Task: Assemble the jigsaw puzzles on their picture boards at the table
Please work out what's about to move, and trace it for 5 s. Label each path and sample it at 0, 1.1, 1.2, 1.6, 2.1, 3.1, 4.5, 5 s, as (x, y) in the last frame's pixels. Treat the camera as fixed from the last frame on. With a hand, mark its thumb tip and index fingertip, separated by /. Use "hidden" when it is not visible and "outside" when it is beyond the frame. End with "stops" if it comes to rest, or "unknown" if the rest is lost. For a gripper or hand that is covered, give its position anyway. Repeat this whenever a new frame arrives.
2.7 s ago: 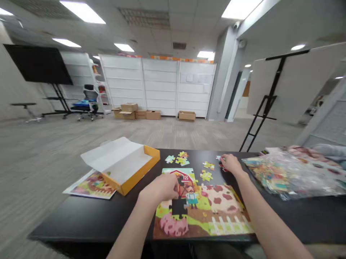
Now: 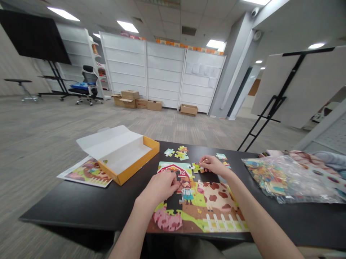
yellow-green jigsaw piece: (196, 168) (206, 162) (206, 162) (206, 162) (206, 162) (209, 161) (196, 174) (197, 175)
left hand: (177, 183)/(174, 186) (176, 183)/(173, 187) (176, 184)/(174, 187) (176, 183)/(173, 187) (176, 184)/(173, 187) (175, 185)/(172, 188) (189, 186)/(188, 184) (207, 197)/(202, 184)
right hand: (198, 164)/(201, 164) (210, 175)/(210, 173) (209, 175)/(210, 173) (206, 173)/(207, 171) (205, 172)/(206, 170) (207, 164)/(213, 160) (195, 173)/(195, 170) (211, 177)/(208, 170)

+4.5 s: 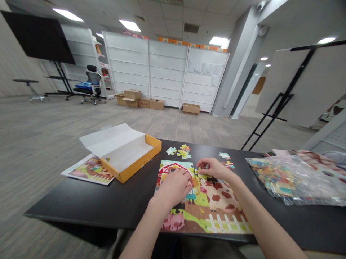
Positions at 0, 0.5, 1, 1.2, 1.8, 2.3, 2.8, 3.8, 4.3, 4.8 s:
lime green jigsaw piece: (181, 153) (181, 153) (181, 153) (181, 153) (181, 153) (181, 153) (181, 151) (191, 151) (212, 168) (214, 170)
left hand: (192, 185)/(191, 183) (210, 197)/(205, 183) unknown
right hand: (197, 172)/(197, 169) (214, 176)/(211, 169) (219, 177)/(215, 169) (217, 175)/(214, 168) (216, 175)/(214, 168) (214, 170)/(213, 167) (182, 157)/(182, 153) (187, 155)/(187, 150) (211, 167)/(213, 166) (213, 168)/(216, 167)

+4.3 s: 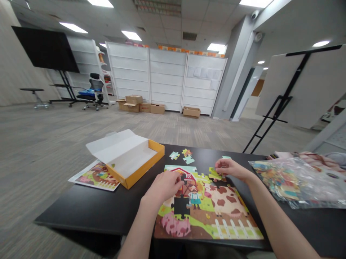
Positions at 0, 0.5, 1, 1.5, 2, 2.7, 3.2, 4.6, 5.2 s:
green jigsaw piece with spots: hidden hidden hidden hidden (220, 170) (222, 179) stops
lime green jigsaw piece: (215, 173) (217, 174) (215, 179) (212, 179) stops
left hand: (180, 182)/(177, 186) (182, 183)/(180, 188) (180, 184)/(176, 188) (181, 184)/(177, 188) (180, 185)/(176, 189) (179, 186)/(176, 190) (179, 186)/(176, 189) (177, 189)/(176, 188) (174, 185)/(172, 184)
right hand: (214, 171)/(216, 170) (216, 172)/(218, 171) (217, 181)/(216, 176) (215, 181)/(214, 176) (224, 176)/(222, 171) (224, 181)/(222, 178) (224, 180)/(221, 177) (220, 183)/(221, 180) (213, 174)/(216, 173)

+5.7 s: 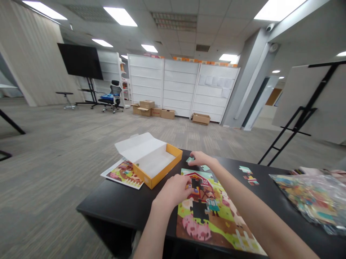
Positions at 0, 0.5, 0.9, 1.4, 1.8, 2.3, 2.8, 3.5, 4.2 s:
pale blue cloud jigsaw piece: (190, 160) (195, 157) (219, 173) (216, 175) (211, 176) (215, 177) stops
light blue sky jigsaw piece: (205, 167) (205, 167) (205, 167) (205, 167) (205, 167) (205, 165) (206, 160) (229, 178) (227, 179)
right hand: (190, 164)/(190, 157) (197, 161)/(200, 160) (220, 175)/(222, 171) (219, 178)/(218, 175) (217, 176)/(217, 178) (203, 169)/(208, 167) (206, 165)/(207, 163) (230, 176)/(231, 176) (229, 181)/(228, 177)

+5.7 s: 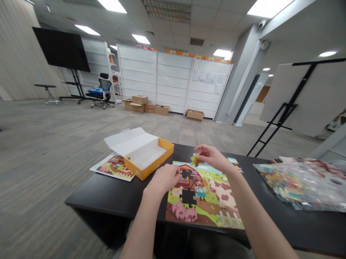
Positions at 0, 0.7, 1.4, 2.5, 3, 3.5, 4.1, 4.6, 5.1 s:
yellow and orange jigsaw piece: (195, 159) (189, 195) (188, 195) (188, 198) (189, 198) (189, 198) (191, 195) stops
left hand: (180, 175)/(178, 177) (179, 181)/(173, 186) (179, 182)/(175, 186) (184, 196)/(177, 193) (183, 195)/(175, 192) (184, 196)/(176, 192) (187, 200)/(178, 192) (188, 194)/(179, 189) (188, 192)/(179, 189)
right hand: (196, 158)/(195, 152) (190, 193)/(185, 187) (187, 201)/(179, 191) (194, 200)/(191, 192) (193, 199)/(189, 193) (198, 202)/(194, 195) (239, 163)/(241, 166) (231, 161)/(234, 159) (231, 161)/(233, 163)

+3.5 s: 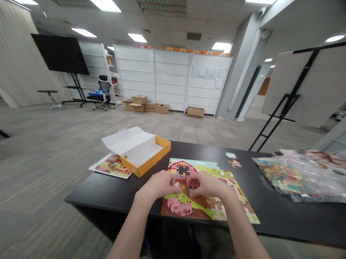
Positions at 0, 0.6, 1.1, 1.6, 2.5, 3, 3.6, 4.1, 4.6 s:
light blue corner jigsaw piece: (231, 155) (231, 155) (230, 154) (227, 155) (225, 164) stops
red barn jigsaw piece: (235, 163) (235, 163) (235, 163) (235, 163) (235, 164) (237, 163) (202, 164) (198, 166) (192, 165)
left hand: (179, 191)/(172, 188) (182, 195)/(174, 187) (184, 189)/(174, 184) (183, 187)/(174, 185) (184, 188)/(175, 185) (185, 188)/(175, 185) (193, 175)/(191, 171) (199, 174)/(198, 159) (194, 170)/(194, 159)
right hand: (193, 197)/(189, 189) (236, 157)/(238, 160) (229, 156)/(232, 154) (228, 155)/(230, 157) (231, 161)/(236, 162) (231, 157)/(237, 159) (204, 162)/(205, 162) (200, 162)/(197, 161) (197, 167)/(196, 168)

